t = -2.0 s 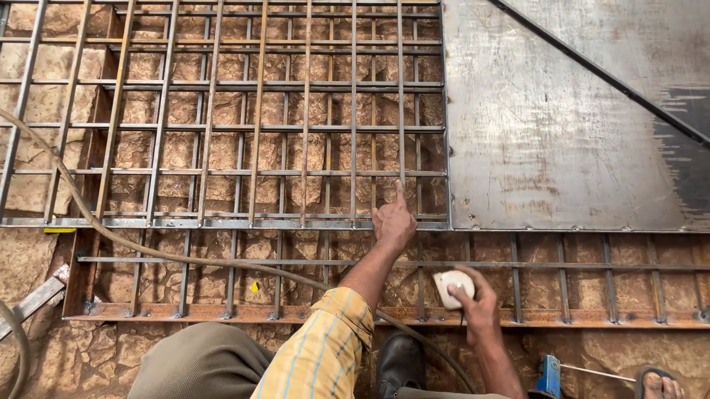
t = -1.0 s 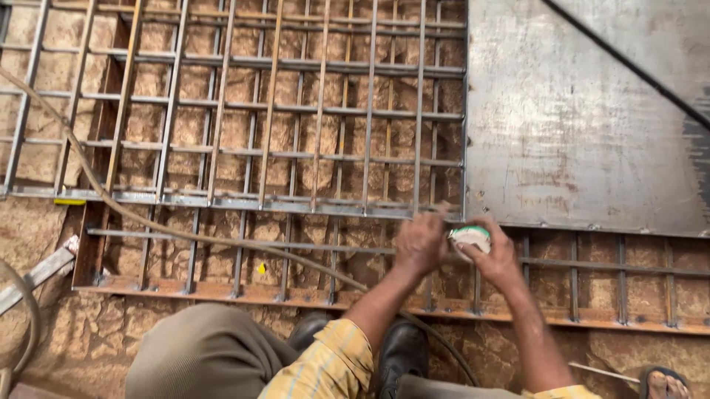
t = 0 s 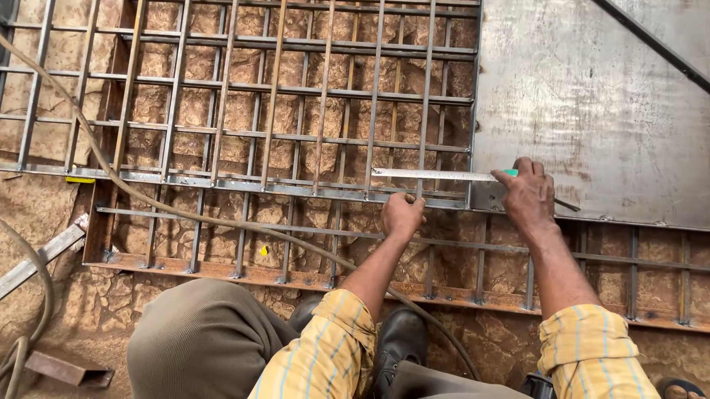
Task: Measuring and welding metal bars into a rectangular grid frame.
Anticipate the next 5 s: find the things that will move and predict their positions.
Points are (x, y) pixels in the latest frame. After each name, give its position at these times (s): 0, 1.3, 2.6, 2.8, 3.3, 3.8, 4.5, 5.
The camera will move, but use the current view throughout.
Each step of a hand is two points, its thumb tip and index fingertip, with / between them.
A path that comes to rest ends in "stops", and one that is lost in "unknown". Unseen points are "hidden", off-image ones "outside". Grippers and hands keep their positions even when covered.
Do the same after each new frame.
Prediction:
white and green tape measure: (513, 176) (578, 192) (520, 186) (527, 180) (465, 184) (453, 176) (399, 171) (482, 171)
right hand: (508, 181)/(494, 175) (570, 208)/(554, 193) (509, 203)/(502, 186) (515, 189)/(502, 181) (468, 191)/(449, 182) (453, 182)/(438, 175) (399, 181)/(388, 172) (474, 180)/(461, 171)

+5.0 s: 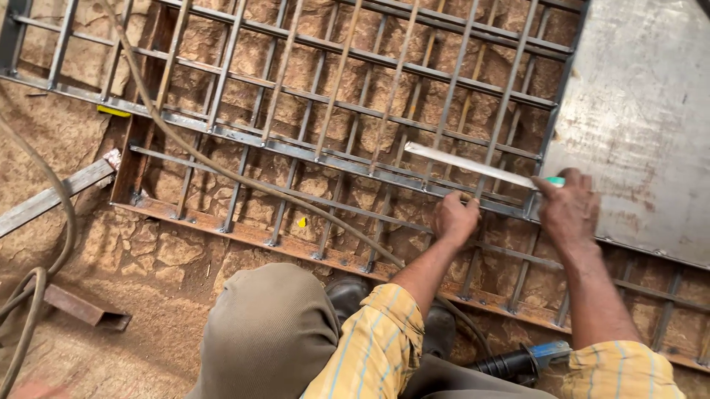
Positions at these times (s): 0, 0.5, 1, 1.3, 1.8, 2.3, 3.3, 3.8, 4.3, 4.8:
white and green tape measure: (556, 184) (522, 180) (599, 200) (585, 202) (651, 210) (645, 220) (512, 335) (575, 245) hidden hidden
blue and black welding electrode holder: (518, 362) (518, 362) (518, 362) (518, 362) (518, 362) (518, 362) (518, 362) (518, 362) (550, 354) outside
left hand: (477, 201)/(467, 200) (475, 199)/(469, 198) (477, 200)/(474, 202) (478, 199)/(475, 202) (479, 199)/(476, 202) (478, 198)/(476, 200) (532, 170)/(524, 165) (598, 223)/(595, 239) (551, 303)/(533, 288) (407, 348)/(414, 333)
right hand: (544, 192)/(531, 180) (525, 192)/(504, 178) (587, 209)/(573, 199) (574, 212)/(563, 200) (629, 216)/(619, 210) (643, 234)/(620, 220) (518, 333)/(526, 310) (550, 381)/(576, 385) (540, 388)/(571, 381) outside

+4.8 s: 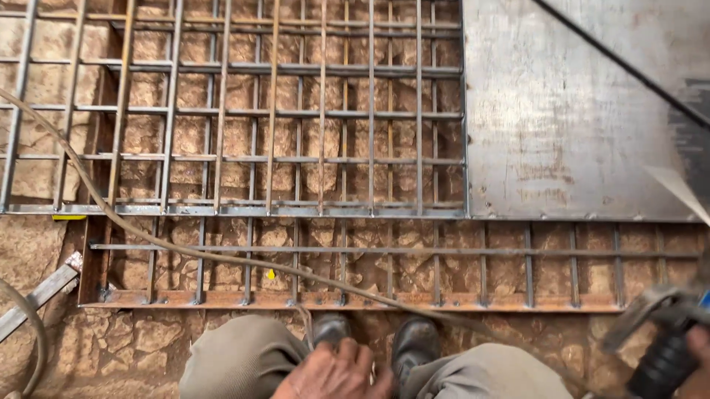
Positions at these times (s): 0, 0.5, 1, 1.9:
blue and black welding electrode holder: (677, 332) (565, 273) (533, 248) (529, 240)
left hand: (364, 379)/(369, 362) (377, 377)/(357, 345) (372, 377)/(352, 344) (372, 376)/(358, 343)
right hand: (665, 339)/(669, 331) (561, 290)/(572, 285) (524, 262)/(539, 263) (519, 254)/(530, 244)

